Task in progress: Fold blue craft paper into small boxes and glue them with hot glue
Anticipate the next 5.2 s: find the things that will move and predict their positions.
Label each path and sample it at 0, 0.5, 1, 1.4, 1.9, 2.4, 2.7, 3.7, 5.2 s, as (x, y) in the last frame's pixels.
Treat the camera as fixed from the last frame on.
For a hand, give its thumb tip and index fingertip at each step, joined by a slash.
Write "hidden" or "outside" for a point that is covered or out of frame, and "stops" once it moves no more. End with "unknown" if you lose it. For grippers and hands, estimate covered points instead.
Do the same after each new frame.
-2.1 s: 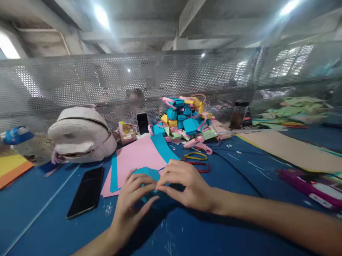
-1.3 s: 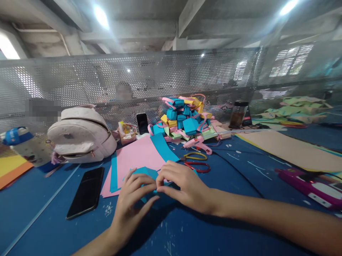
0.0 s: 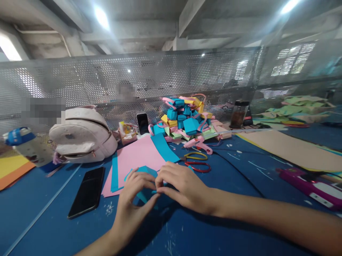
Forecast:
right hand: (157, 190)/(159, 191) (159, 185)/(161, 185) (158, 184)/(160, 188) (160, 182)/(163, 182) (161, 177)/(163, 179) (162, 181)/(165, 182) (164, 172)/(167, 176) (166, 168)/(168, 173) (160, 183)/(163, 183)

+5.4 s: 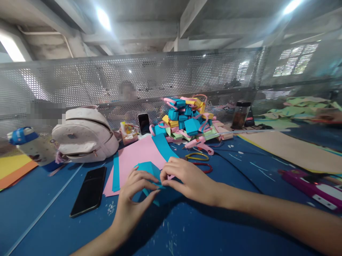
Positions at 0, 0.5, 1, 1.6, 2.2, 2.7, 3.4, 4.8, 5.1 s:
folded blue craft paper: (160, 185) (160, 185) (161, 185) (161, 185) (161, 185) (161, 185) (159, 181) (162, 184) (168, 179)
left hand: (159, 190)/(159, 193) (158, 188)/(159, 192) (155, 187)/(157, 191) (157, 187)/(158, 192) (155, 186)/(156, 191) (158, 192)/(159, 183) (175, 229)/(173, 230) (128, 199)/(135, 195) (139, 193)/(144, 171)
right hand: (162, 183)/(165, 185) (164, 179)/(166, 183) (168, 172)/(170, 174) (169, 175)/(169, 178) (172, 157)/(175, 163) (163, 172)/(183, 186) (160, 252)/(187, 228) (177, 183)/(173, 180) (177, 169)/(177, 170)

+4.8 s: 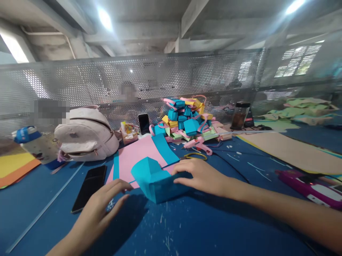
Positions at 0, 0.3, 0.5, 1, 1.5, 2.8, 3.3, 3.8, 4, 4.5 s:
folded blue craft paper: (160, 181) (165, 177) (162, 166) (169, 170) (178, 176) (182, 142) (184, 157) (184, 159) (184, 160) (178, 159)
left hand: (127, 196)/(134, 192) (138, 190)/(143, 169) (154, 187)/(149, 158) (158, 180)/(160, 158) (157, 183)/(164, 161) (158, 173)/(155, 152) (168, 192)/(168, 173) (160, 182)/(172, 184) (161, 181)/(174, 181) (158, 178)/(152, 156)
right hand: (175, 181)/(171, 178) (174, 167)/(175, 168) (175, 169)/(179, 172) (173, 176)/(171, 175) (182, 177)/(174, 177) (176, 163)/(172, 156) (168, 183)/(170, 180) (172, 175)/(174, 192) (173, 176)/(176, 195) (174, 166)/(172, 180)

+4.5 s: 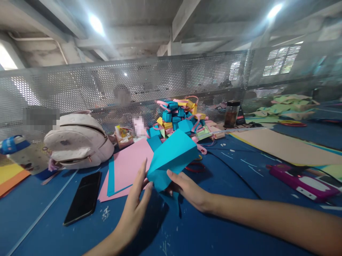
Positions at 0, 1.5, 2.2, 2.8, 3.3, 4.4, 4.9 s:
folded blue craft paper: (170, 162) (163, 173) (148, 174) (147, 182) (147, 173) (146, 168) (152, 164)
left hand: (151, 182)/(145, 160) (158, 190)/(144, 158) (140, 169)/(138, 162) (144, 171)/(137, 155) (160, 202)/(163, 198) (142, 190)/(159, 181) (146, 182)/(155, 179)
right hand: (166, 169)/(165, 183) (161, 205)/(147, 188) (173, 159)/(171, 151) (164, 180)/(164, 173) (161, 182)/(161, 175) (166, 176)/(160, 169) (164, 176)/(159, 165)

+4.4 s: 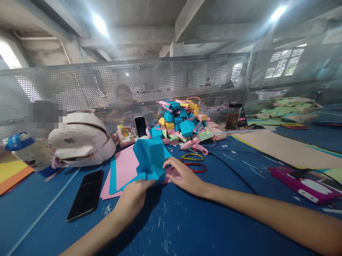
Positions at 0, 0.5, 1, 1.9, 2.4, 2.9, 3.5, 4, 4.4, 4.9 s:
folded blue craft paper: (149, 167) (154, 163) (155, 170) (141, 162) (141, 162) (145, 161) stops
pink hot glue gun: (193, 144) (193, 144) (193, 144) (192, 143) (187, 142) (183, 157) stops
left hand: (144, 188)/(161, 180) (149, 181)/(158, 177) (149, 194)/(156, 179) (133, 189)/(159, 177) (131, 200)/(156, 172) (139, 185)/(158, 173) (136, 190)/(161, 175) (139, 185)/(160, 175) (140, 185)/(160, 175) (142, 182)/(160, 175)
right hand: (168, 176)/(163, 169) (166, 175)/(162, 164) (169, 171)/(163, 164) (197, 149)/(196, 144) (187, 149)/(187, 147) (183, 164)/(184, 172) (183, 168)/(186, 173) (182, 167)/(183, 171) (182, 167)/(183, 170) (183, 165)/(182, 168)

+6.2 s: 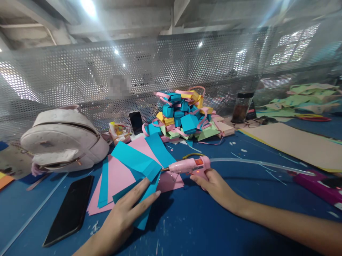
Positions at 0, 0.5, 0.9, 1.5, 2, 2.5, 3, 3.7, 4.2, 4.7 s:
pink hot glue gun: (191, 166) (192, 168) (193, 172) (192, 169) (191, 172) (190, 174) (189, 176) (191, 172) (192, 168) (192, 164)
right hand: (188, 172)/(187, 176) (189, 175)/(185, 173) (193, 173)/(197, 177) (191, 176)/(187, 174) (189, 180)/(189, 182) (188, 182)/(189, 186) (187, 187)/(185, 186) (189, 179)/(188, 181) (190, 176)/(188, 175) (190, 172)/(188, 173)

